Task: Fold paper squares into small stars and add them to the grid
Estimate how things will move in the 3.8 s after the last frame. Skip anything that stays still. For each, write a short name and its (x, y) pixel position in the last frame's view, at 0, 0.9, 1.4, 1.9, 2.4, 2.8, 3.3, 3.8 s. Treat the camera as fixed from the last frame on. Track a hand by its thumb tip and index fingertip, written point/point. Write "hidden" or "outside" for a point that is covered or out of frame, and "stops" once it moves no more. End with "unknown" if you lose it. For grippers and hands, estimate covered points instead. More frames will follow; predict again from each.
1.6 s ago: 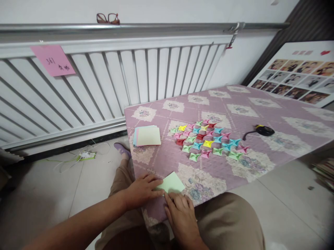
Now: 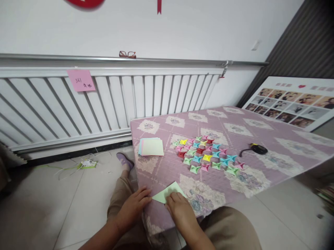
left hand: (141, 202)/(151, 200) (158, 205)/(165, 195) (158, 205)/(165, 202) (157, 195)/(157, 197) (158, 192)/(154, 195) (158, 192)/(154, 194) (159, 191)/(155, 193) (158, 191)/(155, 190)
right hand: (169, 203)/(167, 203) (173, 193)/(176, 191) (176, 208)/(168, 203) (172, 207)/(170, 209) (172, 202)/(174, 207) stops

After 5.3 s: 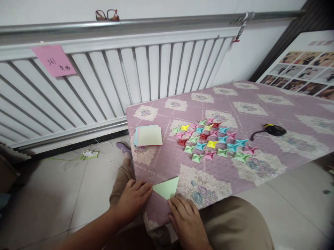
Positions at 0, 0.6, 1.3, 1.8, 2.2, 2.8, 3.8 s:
light green folded paper: (167, 188) (166, 189) (166, 189) (166, 190) (165, 197) (163, 203) (162, 226)
left hand: (147, 197)/(153, 189) (145, 195)/(151, 189) (151, 190)/(150, 176) (158, 201)/(152, 187) (165, 209)/(167, 208) (159, 207)/(160, 213) (158, 213)/(159, 217)
right hand: (169, 210)/(166, 202) (174, 209)/(170, 204) (172, 201)/(171, 204) (170, 202)/(172, 209) (166, 210)/(164, 212) (171, 207)/(171, 200) (166, 221)/(164, 219)

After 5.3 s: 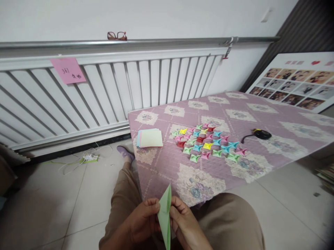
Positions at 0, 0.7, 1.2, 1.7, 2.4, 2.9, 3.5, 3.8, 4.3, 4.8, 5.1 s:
light green folded paper: (165, 214) (165, 215) (165, 215) (165, 215) (164, 216) (166, 214) (167, 212) (165, 202) (162, 201) (161, 199) (163, 201)
left hand: (160, 205)/(162, 208) (160, 206)/(162, 208) (160, 205)/(162, 208) (160, 205)/(162, 209) (160, 206)/(162, 209) (161, 205)/(159, 210) (161, 202)/(160, 207) (160, 198)/(158, 205) (166, 206)/(165, 206) (164, 202)/(164, 202) (166, 205)/(167, 204)
right hand: (167, 205)/(166, 206) (168, 210)/(167, 210) (167, 209)/(167, 211) (168, 208)/(168, 210) (168, 207)/(167, 209) (172, 201)/(170, 203) (172, 201)/(168, 203) (165, 204)/(164, 208) (166, 206)/(169, 216) (167, 205)/(166, 212) (170, 203)/(168, 205)

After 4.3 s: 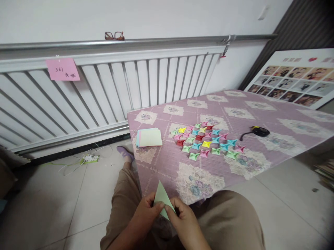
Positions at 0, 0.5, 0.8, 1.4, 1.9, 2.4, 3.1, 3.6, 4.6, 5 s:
left hand: (166, 204)/(165, 204) (163, 200)/(164, 200) (166, 203)/(167, 202) (168, 202)/(168, 201) (166, 200)/(166, 200) (164, 201)/(164, 201) (163, 200)/(164, 201) (160, 204)/(163, 201) (167, 208)/(168, 207) (167, 209)/(167, 211)
right hand: (165, 204)/(169, 213) (166, 203)/(166, 210) (170, 201)/(168, 203) (173, 202)/(169, 195) (172, 204)/(169, 198) (173, 204)/(169, 200) (173, 205)/(169, 206) (173, 204)/(170, 207) (170, 202)/(172, 210) (172, 201)/(175, 211)

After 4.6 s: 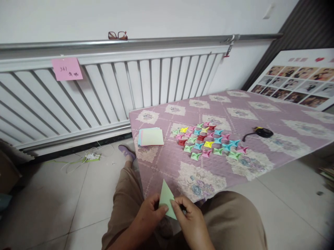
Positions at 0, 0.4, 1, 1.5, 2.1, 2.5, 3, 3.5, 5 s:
left hand: (168, 207)/(170, 206) (168, 207)/(168, 209) (169, 205)/(168, 210) (169, 205)/(168, 210) (169, 207)/(168, 209) (169, 200)/(167, 203) (169, 189)/(166, 193) (168, 179)/(167, 185) (167, 195)/(164, 200)
right hand: (172, 200)/(173, 208) (173, 199)/(177, 210) (173, 198)/(178, 209) (173, 198)/(177, 205) (173, 198)/(176, 208) (173, 199)/(175, 209) (173, 199)/(176, 209) (174, 198)/(177, 209) (178, 195)/(178, 205)

